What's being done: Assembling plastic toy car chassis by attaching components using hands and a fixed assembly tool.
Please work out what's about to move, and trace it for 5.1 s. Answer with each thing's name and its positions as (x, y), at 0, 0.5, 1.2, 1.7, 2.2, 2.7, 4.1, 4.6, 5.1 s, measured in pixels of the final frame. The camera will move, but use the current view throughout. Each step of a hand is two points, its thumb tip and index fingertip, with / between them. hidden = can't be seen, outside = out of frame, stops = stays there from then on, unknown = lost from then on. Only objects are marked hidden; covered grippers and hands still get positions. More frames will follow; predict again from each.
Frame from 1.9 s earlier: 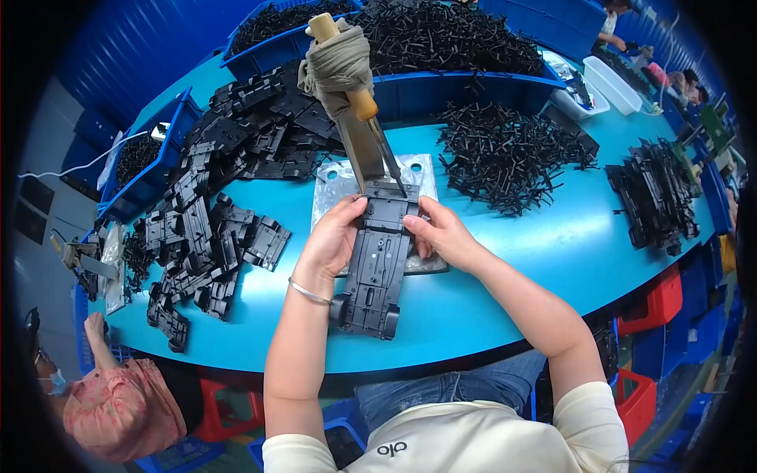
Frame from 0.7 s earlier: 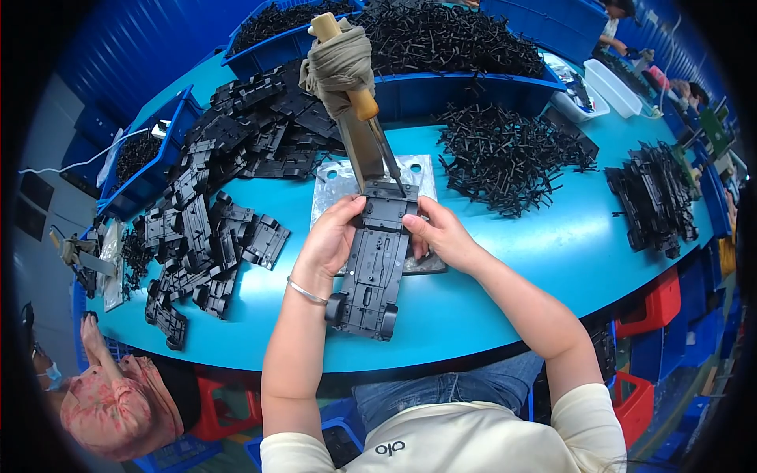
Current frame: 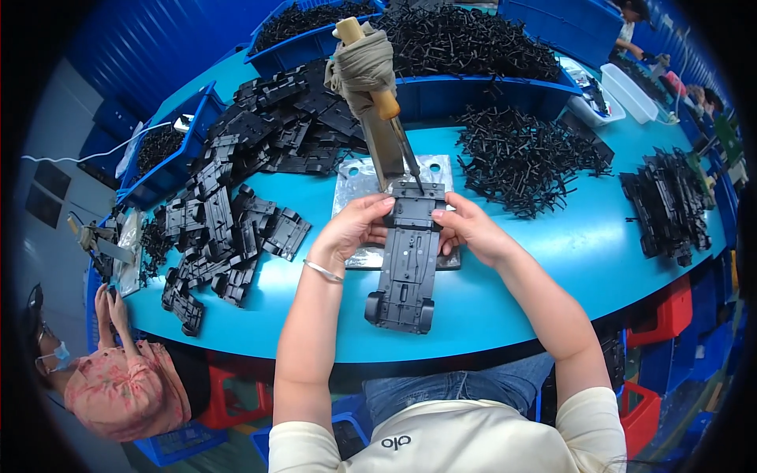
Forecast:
black plastic toy car chassis: (409, 258) (422, 231) (425, 230) (425, 230) (424, 229) (420, 227) (405, 211) stops
left hand: (391, 199)/(399, 202) (406, 176)/(417, 182) (415, 170)/(423, 176) (416, 169)/(424, 176) (412, 170)/(422, 172) (406, 174)/(414, 183) (399, 198)/(393, 200) stops
right hand: (435, 213)/(430, 212) (459, 182)/(454, 192) (465, 178)/(457, 187) (464, 178)/(456, 186) (463, 180)/(454, 187) (458, 183)/(447, 189) stops

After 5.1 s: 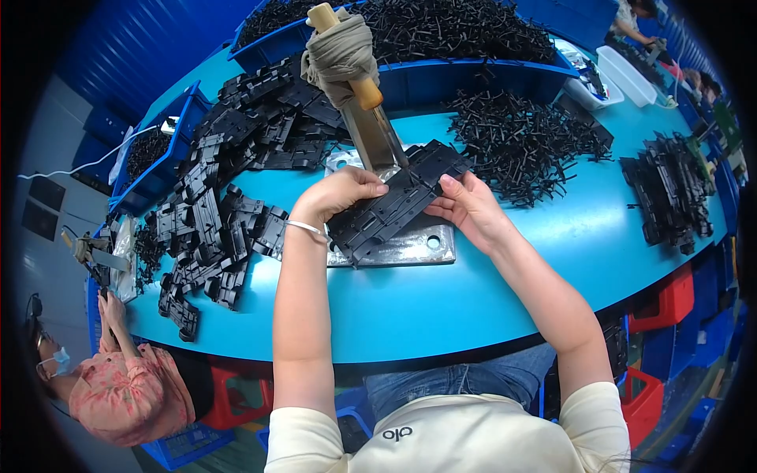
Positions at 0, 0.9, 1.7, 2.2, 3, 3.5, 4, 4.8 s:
black plastic toy car chassis: (395, 203) (397, 185) (398, 184) (398, 185) (395, 185) (394, 186) (393, 186) (462, 301)
left hand: (388, 190)/(384, 192) (379, 173)/(361, 177) (379, 169)/(358, 174) (379, 171)/(358, 174) (376, 174)/(356, 177) (376, 175)/(356, 181) (378, 176)/(359, 185) (460, 364)/(480, 298)
right hand: (446, 173)/(440, 176) (449, 174)/(439, 176) (447, 172)/(436, 175) (447, 170)/(435, 175) (445, 170)/(433, 177) (445, 170)/(432, 178) (446, 165)/(435, 175) (505, 267)/(506, 258)

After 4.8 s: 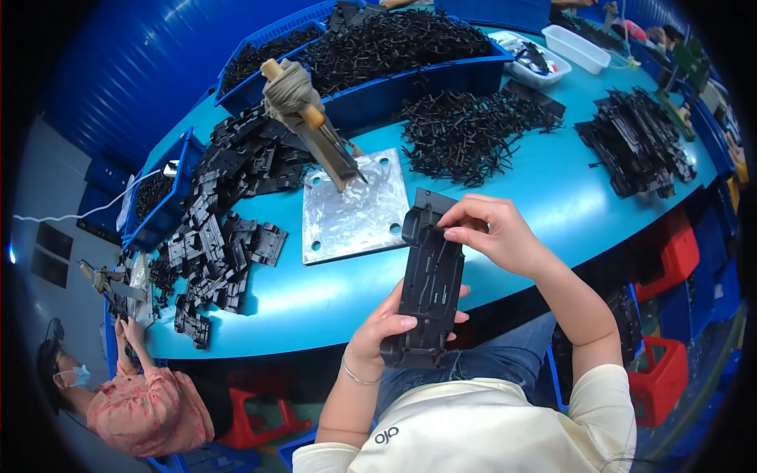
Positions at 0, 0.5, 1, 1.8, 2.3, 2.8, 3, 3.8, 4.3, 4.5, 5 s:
black plastic toy car chassis: (431, 279) (424, 283) (426, 283) (605, 140) (639, 129) (629, 135) stops
black plastic toy car chassis: (213, 244) (213, 244) (213, 244) (213, 244) (213, 244) (213, 244) (213, 244) (213, 244) (213, 244) (214, 237) (228, 242)
small thin black plastic component: hidden hidden hidden hidden hidden hidden hidden hidden (525, 178) (524, 173) (541, 208)
left hand: (416, 320)/(438, 269) (418, 326)/(439, 277) (426, 336)/(442, 281) (365, 284)/(354, 251) (259, 241)/(233, 227) (276, 256)/(262, 239) (299, 271)/(276, 250) (263, 272)/(250, 264) (234, 251)/(206, 251) (231, 254)/(209, 255) (213, 304)/(241, 276)
right hand: (450, 234)/(450, 227) (450, 240)/(456, 236) (451, 250)/(458, 218) (610, 141)/(618, 131) (646, 118)/(651, 120) (567, 158)/(566, 146) (537, 134)/(538, 112) (540, 189)/(536, 181) (526, 189)/(530, 171) (530, 186)/(531, 167) (554, 224)/(552, 198)

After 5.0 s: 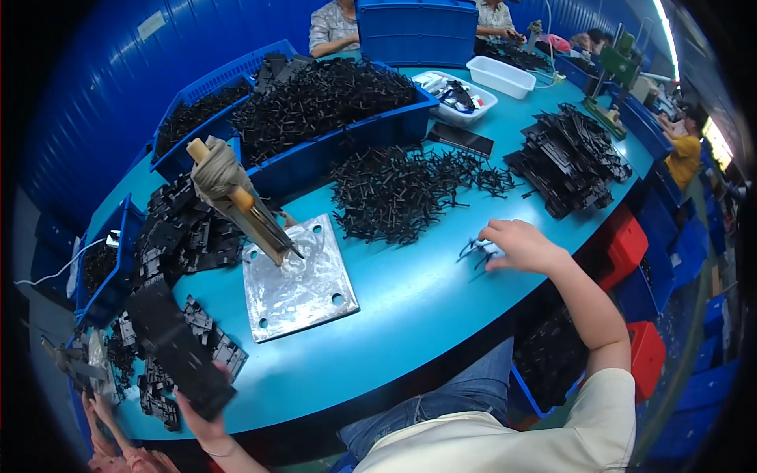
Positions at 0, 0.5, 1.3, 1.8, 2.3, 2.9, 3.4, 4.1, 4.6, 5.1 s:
black plastic toy car chassis: (180, 349) (378, 375) (371, 384) (371, 387) (371, 394) (368, 386) (367, 385) (365, 383) (376, 385) (379, 384)
small thin black plastic component: (477, 251) (475, 292) (381, 373) (372, 378) (372, 390) (370, 365) (363, 360) (359, 360) (366, 373) (366, 372)
left hand: (175, 391)/(196, 360) (378, 427)/(409, 376) (383, 390)/(347, 354) (373, 391)/(345, 363) (374, 391)/(346, 372) (360, 364)/(343, 359) (354, 356)/(343, 348) (343, 357)/(337, 345) (350, 388)/(336, 376) (356, 385)/(351, 383)
right hand: (492, 263)/(487, 239) (468, 280)/(472, 282) (396, 345)/(400, 351) (384, 348)/(388, 354) (378, 359)/(386, 362) (380, 365)/(387, 362) (378, 367)/(367, 344) (362, 372)/(361, 313) (371, 379)/(374, 342) (370, 381)/(372, 345)

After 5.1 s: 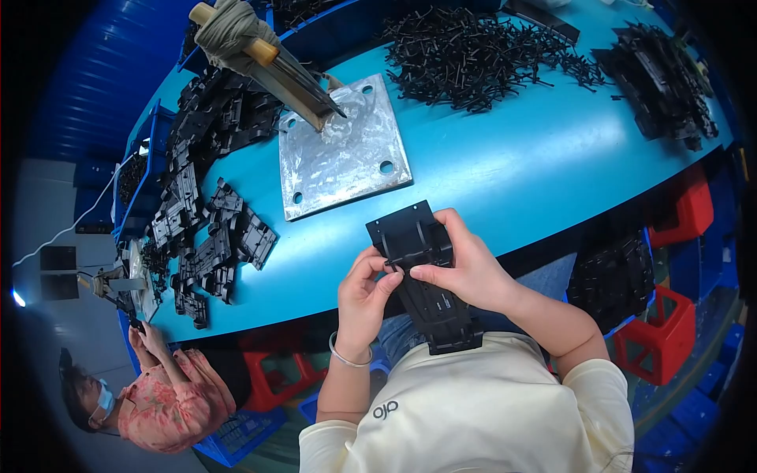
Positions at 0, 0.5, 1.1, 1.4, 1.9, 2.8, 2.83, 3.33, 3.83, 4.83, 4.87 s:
black plastic toy car chassis: (427, 279) (426, 279) (425, 281) (422, 268) (401, 214) (396, 233) (395, 230) (396, 191) (399, 182) stops
left hand: (400, 275)/(395, 272) (393, 264)/(389, 259) (397, 273)/(384, 243) (382, 247)/(384, 227) (469, 282)/(390, 189) (360, 183)/(382, 173) (360, 180)/(381, 171) (353, 146)/(373, 143) (347, 136)/(369, 129) (342, 133)/(365, 130) (341, 132)/(364, 129)
right hand: (417, 272)/(426, 228) (413, 266)/(425, 223) (416, 277)/(417, 231) (413, 263)/(424, 213) (414, 278)/(410, 183) (413, 168)/(417, 175) (412, 167)/(416, 174) (394, 122)/(401, 140) (399, 108)/(402, 125) (393, 105)/(400, 124) (393, 105)/(400, 124)

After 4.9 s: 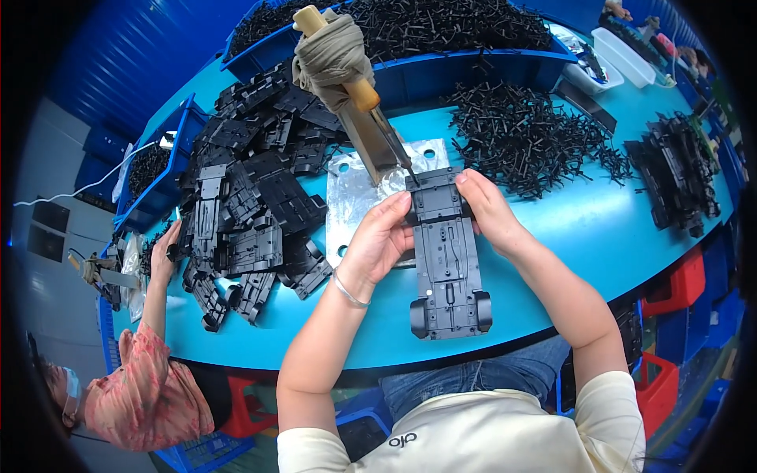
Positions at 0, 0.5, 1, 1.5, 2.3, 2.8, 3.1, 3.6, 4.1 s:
black plastic toy car chassis: (445, 254) (444, 254) (441, 253) (437, 253) (413, 254) (413, 255) (412, 255) (409, 256) (413, 248)
right hand: (458, 177)/(458, 196) (459, 176)/(455, 193) (455, 178)/(456, 195) (455, 182)/(450, 198) (441, 184)/(426, 201) (441, 182)/(424, 200) (438, 183)/(423, 198) stops

